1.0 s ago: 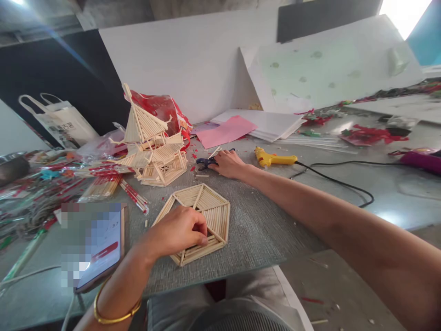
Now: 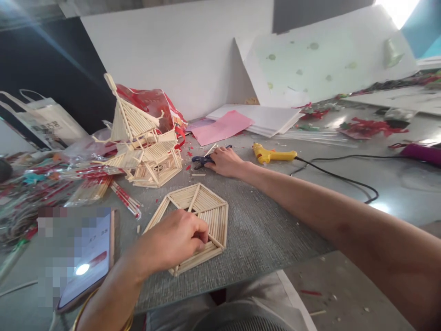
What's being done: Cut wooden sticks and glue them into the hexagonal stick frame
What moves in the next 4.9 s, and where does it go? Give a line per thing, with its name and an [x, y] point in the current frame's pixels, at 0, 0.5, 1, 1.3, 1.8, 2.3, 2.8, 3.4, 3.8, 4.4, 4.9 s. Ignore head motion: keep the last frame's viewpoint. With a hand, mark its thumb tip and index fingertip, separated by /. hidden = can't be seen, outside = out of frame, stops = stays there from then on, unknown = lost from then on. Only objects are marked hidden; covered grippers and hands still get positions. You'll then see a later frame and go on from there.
yellow hot glue gun: [271, 154] [271, 154] [271, 154] [271, 154] [271, 154] [271, 154] [268, 154] [243, 163] [239, 185] [239, 188] [237, 188]
short wooden stick: hidden hidden hidden hidden hidden hidden [203, 185] [191, 168] [196, 169] stops
left hand: [198, 245]/[201, 254] [199, 242]/[200, 248] [203, 237]/[202, 242] [202, 236]/[202, 242] [203, 232]/[204, 241] [206, 231]/[206, 237] [206, 182]/[205, 178] [192, 171]/[190, 173] [198, 176]/[197, 176] [197, 175]/[195, 175] [194, 175]/[193, 174]
right hand: [206, 165]/[212, 160] [206, 165]/[211, 160] [206, 165]/[211, 160] [206, 165]/[212, 161] [206, 165]/[212, 161] [206, 164]/[212, 162] [280, 161]/[275, 155] [250, 163]/[241, 161] [242, 182]/[239, 182] [243, 185]/[244, 186] [243, 186]/[246, 187]

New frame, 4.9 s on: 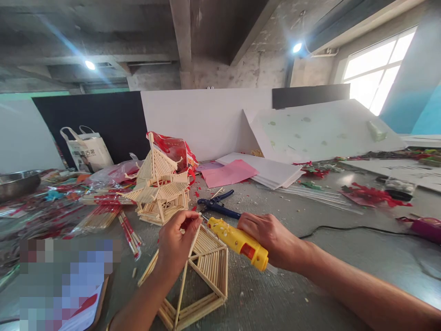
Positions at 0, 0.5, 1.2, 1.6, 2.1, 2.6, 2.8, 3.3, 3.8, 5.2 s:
yellow hot glue gun: [238, 242] [237, 233] [235, 252] [234, 254] [235, 255] [240, 206] [248, 205] [247, 208] stops
short wooden stick: [200, 215] [195, 218] [188, 213] [190, 213] [191, 215] [201, 237] [205, 265] hidden hidden hidden
left hand: [199, 221]/[199, 219] [194, 213]/[190, 214] [186, 210]/[185, 211] [187, 211]/[186, 212] [186, 211]/[186, 211] [205, 238]/[202, 237] [201, 273]/[201, 275] [198, 290]/[202, 291] [196, 291]/[203, 300] [196, 288]/[200, 301]
right hand: [243, 240]/[246, 242] [242, 233]/[243, 235] [240, 244]/[240, 246] [238, 246]/[239, 246] [238, 246]/[239, 245] [251, 213]/[251, 211] [253, 211]/[256, 208] [250, 215]/[254, 211] stops

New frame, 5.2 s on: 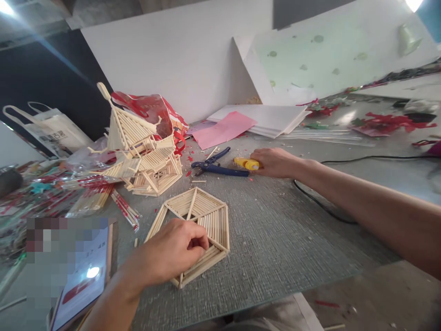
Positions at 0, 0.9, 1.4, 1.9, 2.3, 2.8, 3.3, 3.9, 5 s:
left hand: [198, 249]/[204, 258] [200, 250]/[204, 258] [201, 249]/[204, 260] [202, 249]/[203, 259] [196, 226]/[194, 236] [184, 218]/[185, 228] [198, 248]/[203, 255] [196, 254]/[202, 261] [182, 209]/[181, 222]

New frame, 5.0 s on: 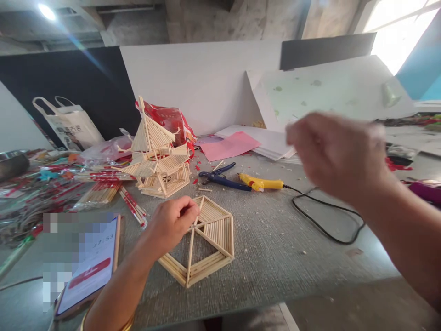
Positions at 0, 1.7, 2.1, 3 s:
left hand: [196, 210]/[193, 223] [175, 190]/[175, 189] [168, 188]/[167, 185] [171, 189]/[171, 187]
right hand: [289, 138]/[293, 157] [236, 174]/[237, 179] unknown

